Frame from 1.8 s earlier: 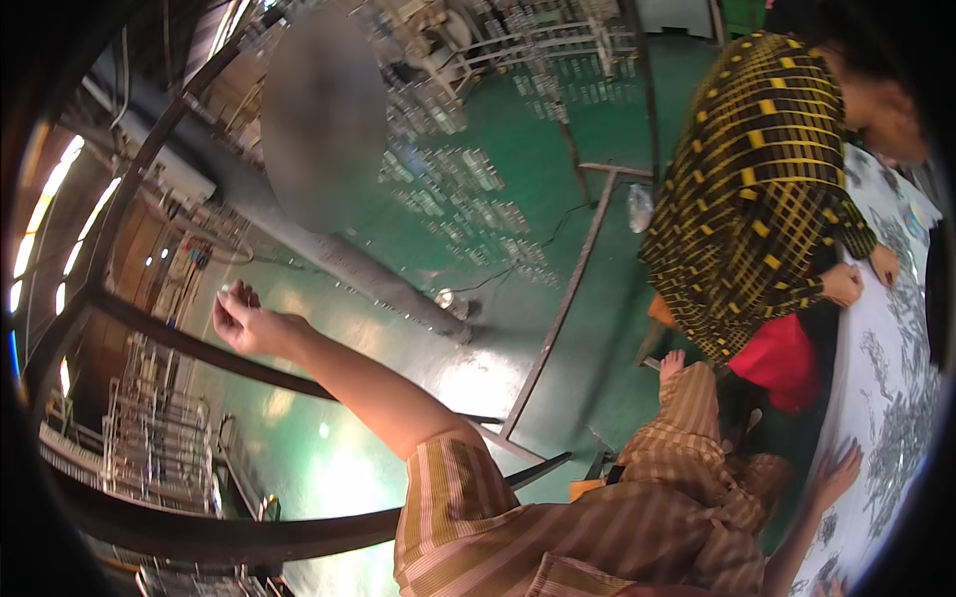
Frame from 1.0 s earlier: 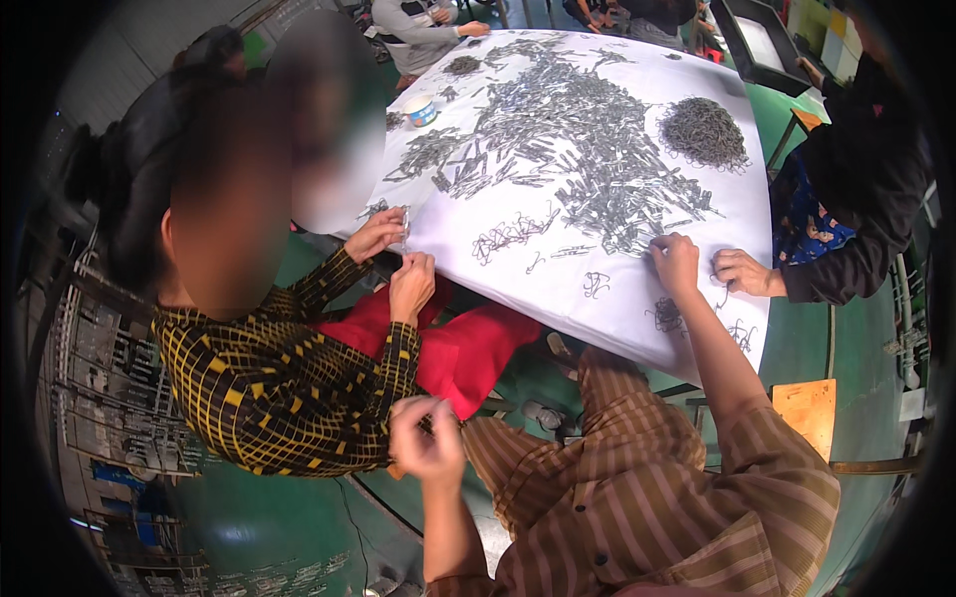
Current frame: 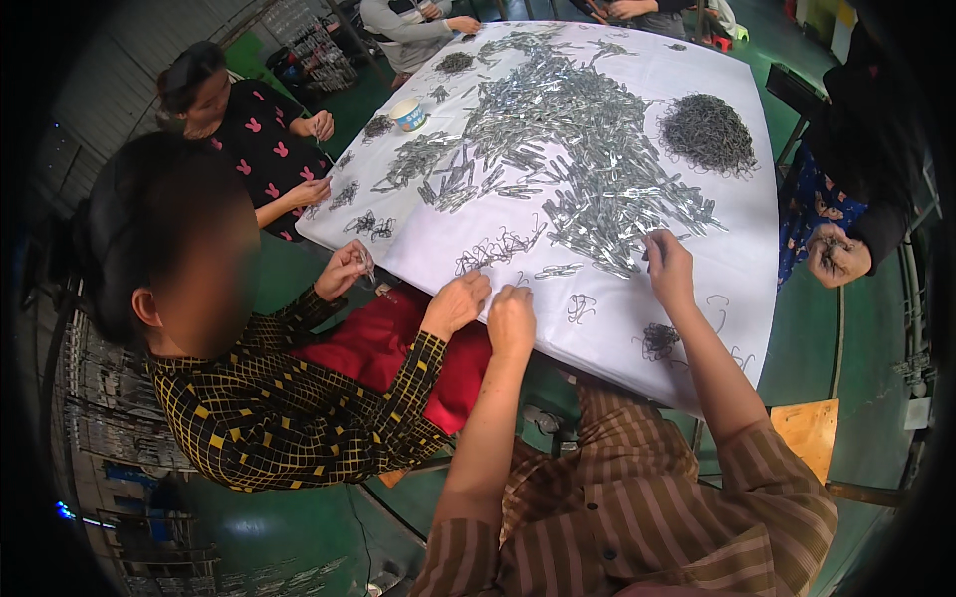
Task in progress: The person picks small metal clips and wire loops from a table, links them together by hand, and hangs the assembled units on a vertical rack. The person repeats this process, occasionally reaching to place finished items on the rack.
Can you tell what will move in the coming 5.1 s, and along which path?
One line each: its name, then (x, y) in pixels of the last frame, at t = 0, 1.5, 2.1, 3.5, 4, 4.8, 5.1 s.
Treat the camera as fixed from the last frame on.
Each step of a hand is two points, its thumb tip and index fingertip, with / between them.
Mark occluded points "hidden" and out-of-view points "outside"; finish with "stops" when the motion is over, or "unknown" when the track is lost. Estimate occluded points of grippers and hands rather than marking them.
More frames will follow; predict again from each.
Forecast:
flat metal clip: (647, 251) (384, 434) (294, 548) outside outside hidden hidden
left hand: (527, 295)/(527, 295) (367, 443)/(369, 438) (279, 560)/(279, 559) outside unknown
right hand: (650, 240)/(648, 243) (389, 440)/(387, 438) (295, 547)/(295, 545) outside outside unknown

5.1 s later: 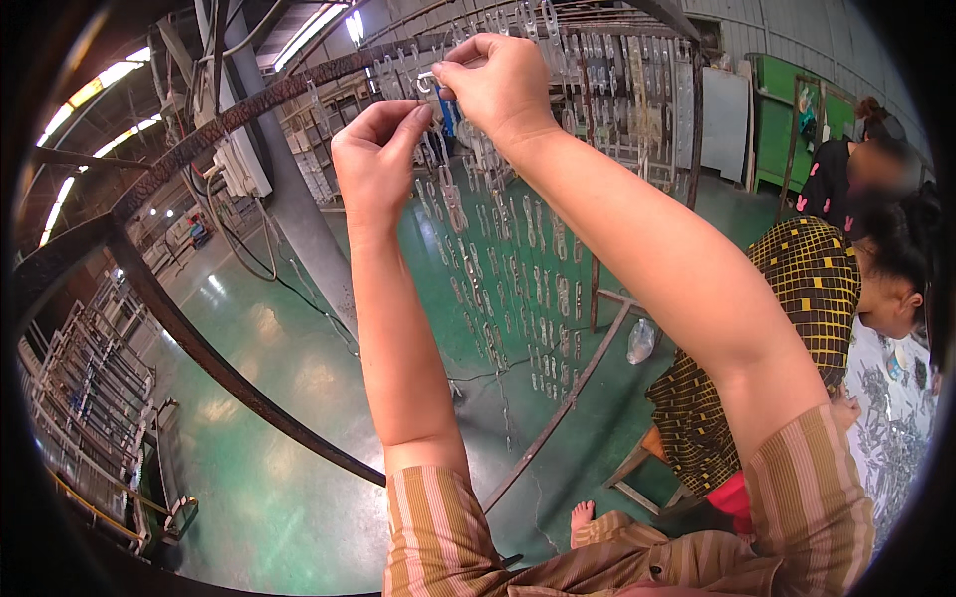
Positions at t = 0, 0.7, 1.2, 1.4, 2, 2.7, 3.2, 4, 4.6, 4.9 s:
flat metal clip: (427, 84) (410, 94) (427, 65) hidden hidden hidden hidden hidden hidden hidden
long chain of metal clips: (469, 261) (459, 248) (469, 234) (471, 239) (480, 216) (511, 270) (511, 270) (511, 270) hidden hidden
short chain of metal clips: hidden hidden hidden hidden hidden hidden hidden (441, 442) (545, 491) (666, 477)
left hand: (426, 110)/(423, 105) (413, 111)/(405, 106) (417, 37)/(411, 40) (417, 19)/(409, 25) (424, 22)/(413, 27) (279, 374)/(279, 373) (425, 434)/(409, 426) (428, 432)/(424, 429) (547, 476)/(540, 471) (674, 483)/(671, 476)
right hand: (440, 69)/(447, 72) (421, 84)/(429, 83) (430, 81)/(440, 63) (464, 109)/(473, 88) (657, 185)/(657, 175) (729, 371)/(729, 361) (699, 516)/(700, 512) (738, 546)/(737, 548) (728, 596)/(730, 594) outside

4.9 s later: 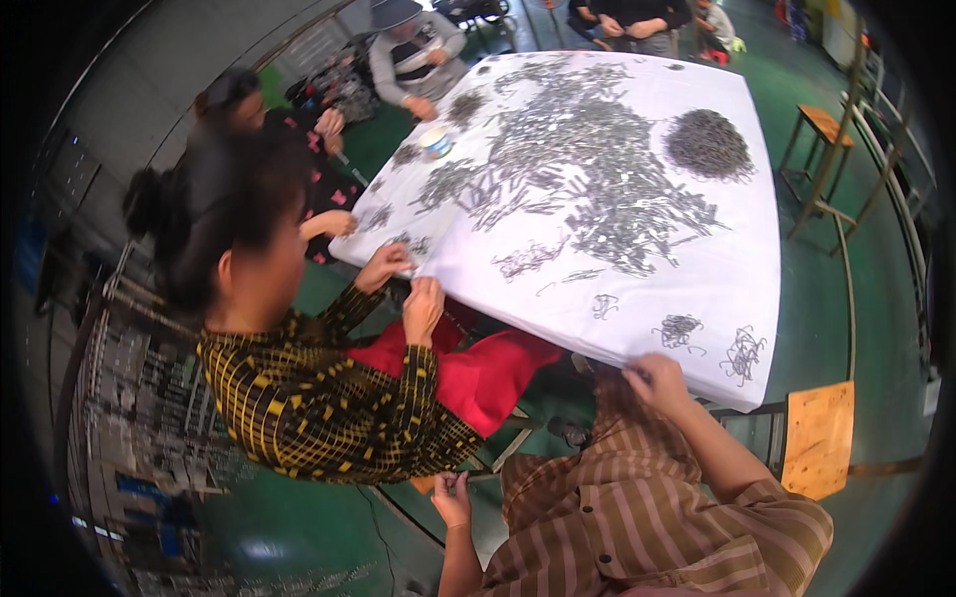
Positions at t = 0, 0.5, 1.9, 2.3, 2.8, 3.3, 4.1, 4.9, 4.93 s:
short chain of metal clips: (453, 485) (530, 440) (596, 404) (599, 406) (600, 406) (604, 361) (601, 369) (590, 372) (591, 374)
flat metal clip: hidden (638, 245) (604, 352) (604, 349) (605, 355) hidden hidden hidden hidden
left hand: (462, 474)/(452, 481) (544, 428)/(534, 429) (605, 382)/(593, 383) (604, 385)/(592, 385) (604, 387)/(593, 386) (548, 325)/(550, 320) (581, 345)/(578, 345) (586, 363)/(583, 361) (586, 363)/(582, 362)
right hand: (629, 373)/(630, 366) (633, 261)/(633, 258) (605, 362)/(606, 352) (604, 359)/(606, 349) (606, 363)/(608, 354) (605, 366)/(607, 358) (603, 373)/(607, 363) (622, 278)/(630, 272) (622, 276)/(630, 270)

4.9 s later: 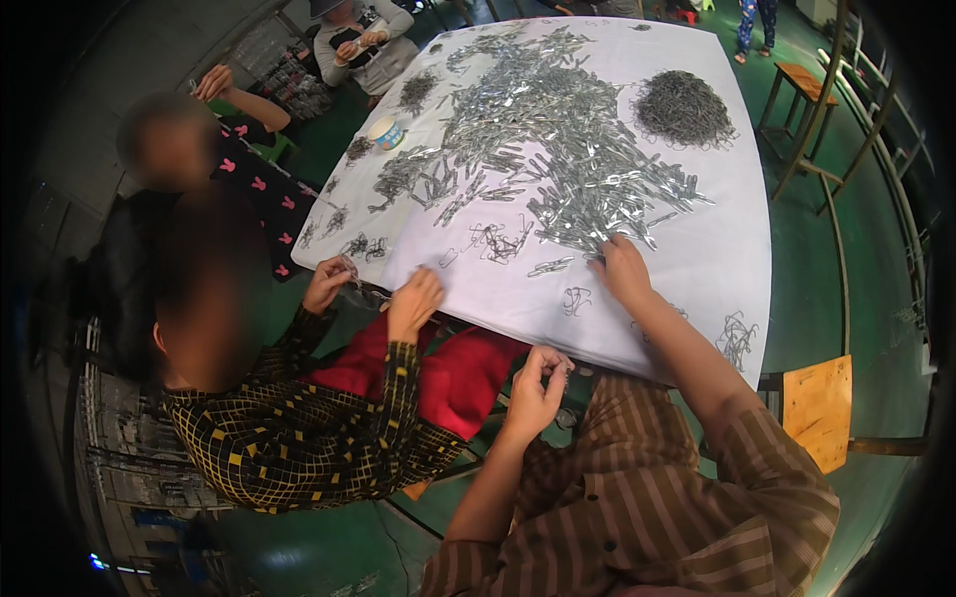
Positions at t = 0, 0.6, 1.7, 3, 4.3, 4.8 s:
short chain of metal clips: (568, 376) (572, 371) (574, 354) (574, 360) (559, 363) (570, 372)
flat metal clip: (600, 248) (588, 271) hidden hidden hidden hidden
left hand: (562, 365)/(558, 364) (567, 363)/(562, 362) (514, 291)/(518, 274) (530, 267)/(527, 269) (550, 351)/(549, 348) (558, 361)/(556, 358)
right hand: (597, 262)/(605, 254) (588, 286)/(593, 290) (573, 363)/(577, 359) (576, 365)/(580, 359) (601, 286)/(601, 274) (607, 260)/(611, 256)

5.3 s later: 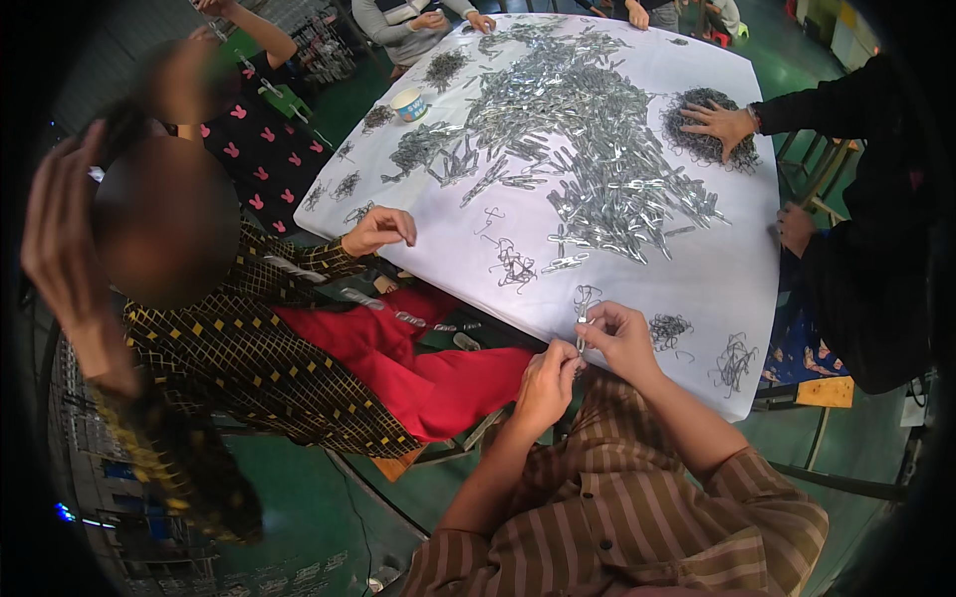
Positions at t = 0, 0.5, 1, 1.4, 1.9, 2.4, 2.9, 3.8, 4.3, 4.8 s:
short chain of metal clips: (577, 367) (582, 352) (583, 353) (587, 352) (582, 354) (579, 351) (586, 352) (588, 345) stops
flat metal clip: hidden hidden hidden hidden hidden (636, 236) (601, 301) hidden hidden hidden
left hand: (573, 358)/(569, 357) (527, 305)/(525, 305) (523, 282)/(520, 286) (560, 319)/(558, 318) (575, 338)/(570, 333) (578, 346)/(572, 342) (589, 346)/(583, 341) (510, 265)/(508, 265) (509, 262)/(510, 254) (575, 331)/(574, 328)
right hand: (579, 329)/(585, 325) (580, 354)/(587, 352) (582, 357)/(589, 354) (586, 354)/(594, 353) (606, 324)/(608, 319) (628, 244)/(639, 240) (598, 314)/(602, 307) (588, 348)/(592, 344) stops

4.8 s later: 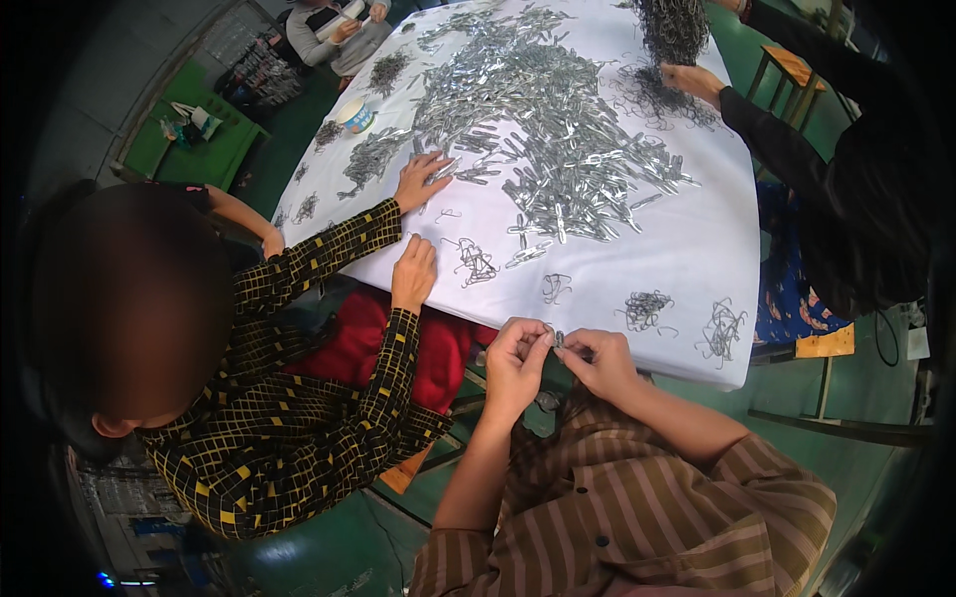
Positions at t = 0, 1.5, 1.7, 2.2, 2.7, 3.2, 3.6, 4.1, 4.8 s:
short chain of metal clips: (559, 345) (566, 358) (563, 370) (562, 346) (556, 345) (552, 349) (555, 345) (545, 349) (544, 363)
small wire hook: hidden hidden hidden hidden hidden (466, 270) (489, 287) (534, 339) hidden
left hand: (548, 337)/(547, 334) (563, 353)/(558, 353) (554, 355)/(551, 350) (464, 270)/(463, 269) (463, 275)/(461, 273) (463, 278)/(462, 267) (490, 295)/(490, 288) (533, 341)/(531, 339) (532, 355)/(530, 354)
right hand: (562, 353)/(567, 348) (564, 324)/(570, 316) (564, 334)/(570, 324) (562, 349)/(567, 339) (558, 347)/(562, 338) (553, 351)/(558, 342) (555, 349)/(559, 341) (548, 358)/(553, 348) (600, 232)/(604, 224)

